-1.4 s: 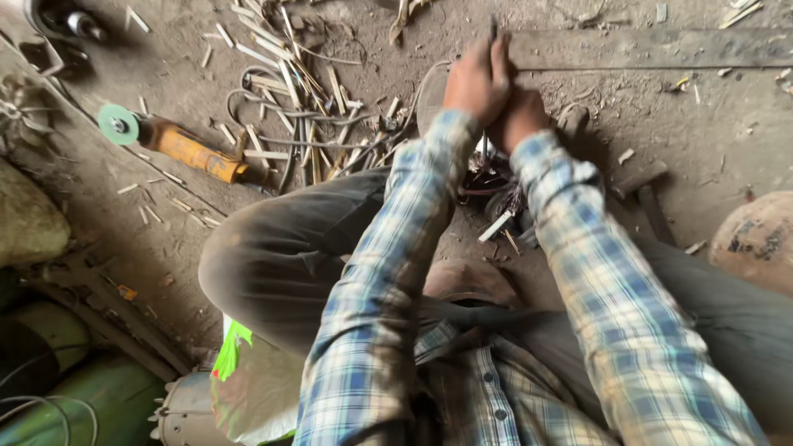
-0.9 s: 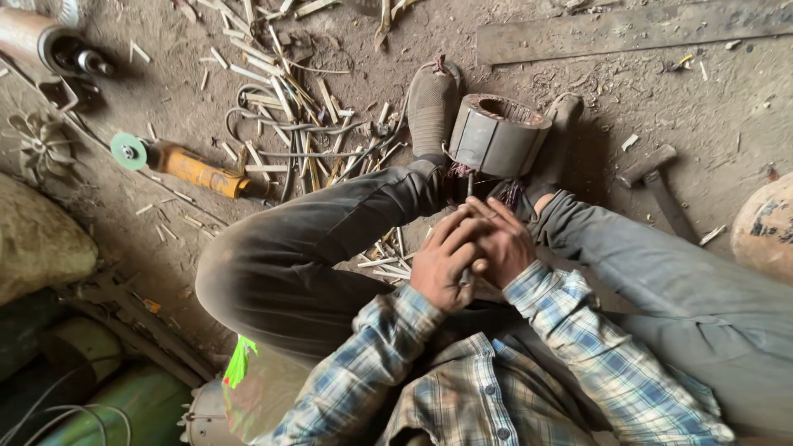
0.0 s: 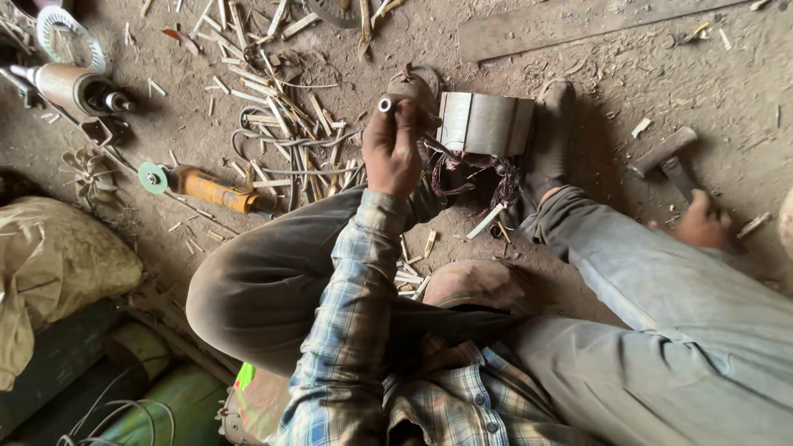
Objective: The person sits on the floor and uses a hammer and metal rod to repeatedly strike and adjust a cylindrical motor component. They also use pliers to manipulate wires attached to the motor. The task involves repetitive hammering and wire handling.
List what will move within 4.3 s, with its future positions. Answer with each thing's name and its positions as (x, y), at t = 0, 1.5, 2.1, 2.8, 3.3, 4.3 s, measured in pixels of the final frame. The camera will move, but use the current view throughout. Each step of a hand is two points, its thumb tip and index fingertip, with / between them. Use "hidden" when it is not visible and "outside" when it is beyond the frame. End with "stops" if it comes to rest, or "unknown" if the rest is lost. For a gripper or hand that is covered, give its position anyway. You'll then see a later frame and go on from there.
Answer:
hammer with dark handle: (675, 171) (499, 141) (509, 140) (552, 27) (518, 84) (488, 134)
thin metal rod: (403, 119) (426, 193) (421, 199) (399, 181) (402, 181) (398, 172)
left hand: (405, 108)/(418, 111) (447, 173)/(424, 201) (439, 174)/(418, 205) (411, 161)/(397, 187) (401, 159)/(395, 182) (363, 151)/(369, 165)
right hand: (725, 181)/(727, 154) (523, 160)/(512, 132) (531, 159)/(517, 128) (564, 62)/(559, 8) (538, 121)/(523, 79) (515, 158)/(500, 123)

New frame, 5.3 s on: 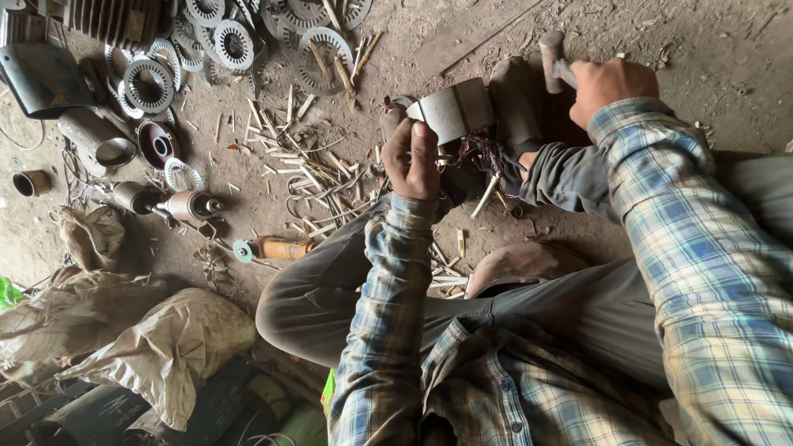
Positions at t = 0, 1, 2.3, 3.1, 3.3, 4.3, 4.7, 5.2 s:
hammer with dark handle: (561, 71) (472, 130) outside (476, 157) (492, 91) outside (616, 56) (637, 46)
thin metal rod: (428, 157) (424, 172) (426, 172) (432, 186) (428, 177) (357, 181) (343, 167) (343, 167)
left hand: (418, 125)/(426, 148) (418, 133)/(421, 155) (420, 141)/(424, 159) (417, 156)/(423, 165) (415, 153)/(423, 168) (378, 156)/(368, 173) (455, 155)/(446, 158) (456, 155)/(452, 165)
right hand: (583, 105)/(583, 87) (488, 146)/(468, 126) (513, 16)/outside (480, 158)/(478, 153) (508, 102)/(493, 80) (667, 41)/outside (621, 75)/(610, 43) (563, 101)/(556, 71)

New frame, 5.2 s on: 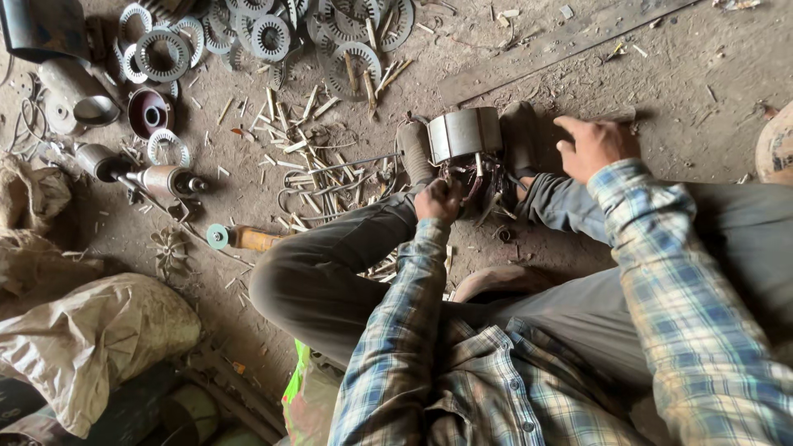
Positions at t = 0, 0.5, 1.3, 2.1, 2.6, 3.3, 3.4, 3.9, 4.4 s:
hammer with dark handle: (613, 120) (616, 137) stops
pliers: hidden hidden hidden hidden hidden (448, 189) (454, 199) (459, 233) (426, 219)
left hand: (460, 177)/(452, 187) (459, 183)/(456, 193) (303, 286)/(303, 278) (462, 184)/(456, 184) (453, 194)/(450, 200) (472, 193)/(465, 207) (471, 197)/(463, 216) (463, 254)/(448, 261) (425, 234)/(421, 223)
right hand: (560, 144)/(557, 120) (505, 194)/(500, 174) (515, 156)/(509, 138) (503, 175)/(476, 141) (520, 168)/(488, 131) (530, 170)/(493, 132) (531, 169)/(493, 133) (527, 170)/(488, 130) (541, 173)/(507, 134)

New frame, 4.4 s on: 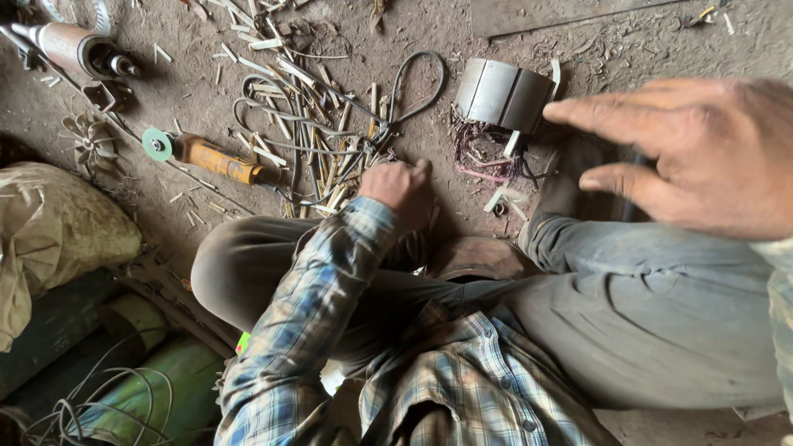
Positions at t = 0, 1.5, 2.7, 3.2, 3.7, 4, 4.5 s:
pliers: (419, 173) (510, 204) (520, 202) (524, 192) (523, 189) (522, 197) (520, 202)
white insulation strip: hidden (530, 191) (594, 156) hidden hidden hidden hidden
white insulation strip: hidden hidden (550, 188) (551, 182) (577, 174) (589, 154) (372, 129)
left hand: (415, 192)/(411, 176) (523, 209)/(530, 197) (523, 192)/(526, 180) (520, 194)/(527, 178) (515, 192)/(526, 174) (524, 202)/(532, 181) (522, 193)/(526, 181)
right hand: (587, 189)/(562, 125) (527, 209)/(528, 184) (595, 161)/(589, 149) (537, 201)/(542, 186) (553, 170)/(554, 166) (579, 169)/(571, 155) (560, 165)/(554, 154)

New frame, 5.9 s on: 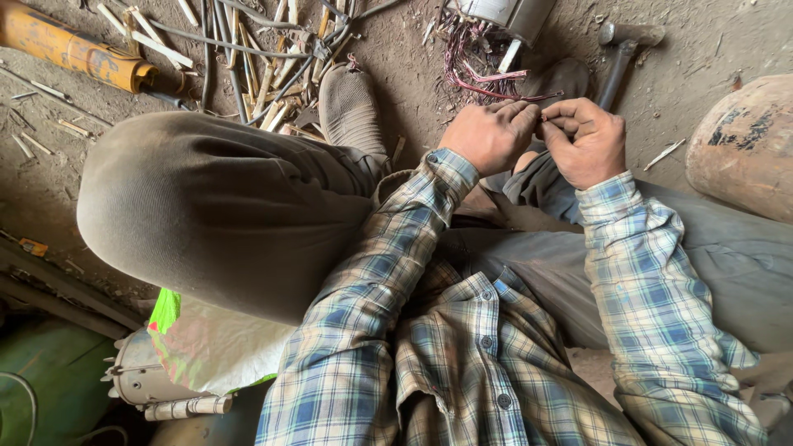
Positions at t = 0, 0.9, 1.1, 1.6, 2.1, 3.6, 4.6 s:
pliers: (522, 126) (526, 125) (510, 120) (498, 126) (500, 128) (468, 122) hidden
white insulation strip: (541, 118) (532, 122) (523, 119) (523, 110) (519, 109) hidden hidden
left hand: (527, 132)/(532, 104) (522, 114)/(523, 102) (497, 100)/(508, 88) (488, 112)/(492, 96) (488, 117)/(494, 101) (456, 139)/(461, 123) (433, 40)/(443, 47)
right hand: (546, 123)/(548, 114) (540, 126)/(539, 109) (537, 133)/(527, 114) (547, 105)/(543, 111) (508, 114)/(518, 106) (473, 145)/(476, 153) (519, 42)/(537, 8)

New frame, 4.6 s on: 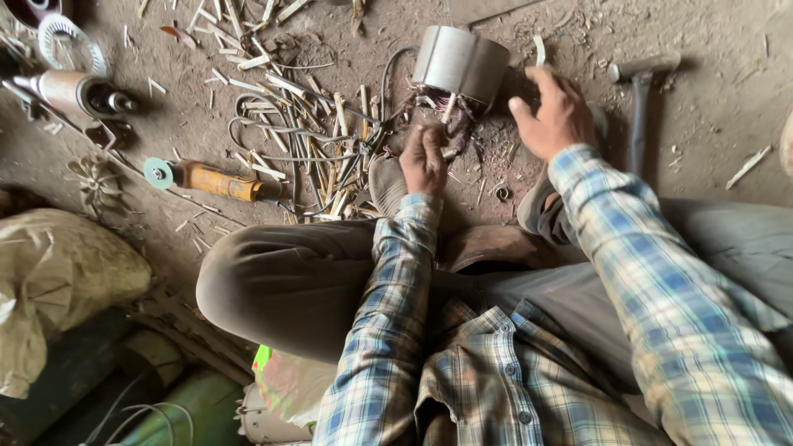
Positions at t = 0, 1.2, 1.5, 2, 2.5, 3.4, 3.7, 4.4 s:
hammer with dark handle: (641, 99) (641, 99) (641, 99) (646, 70) (645, 78) (640, 86) stops
cylindrical motor stator with wires: (460, 67) (472, 68) (475, 67) (491, 77) stops
left hand: (435, 125)/(447, 127) (547, 179)/(531, 177) (537, 186)/(527, 170) (511, 169)/(502, 166) (502, 161)/(491, 158) (466, 178)/(465, 161) (471, 182)/(473, 159) (507, 139)/(502, 105)
right hand: (518, 106)/(527, 76) (474, 96)/(496, 48) (468, 94)/(492, 49) (621, 75)/(653, 54) (608, 102)/(650, 80) (533, 103)/(521, 99) (503, 157)/(494, 127) (542, 108)/(557, 53)

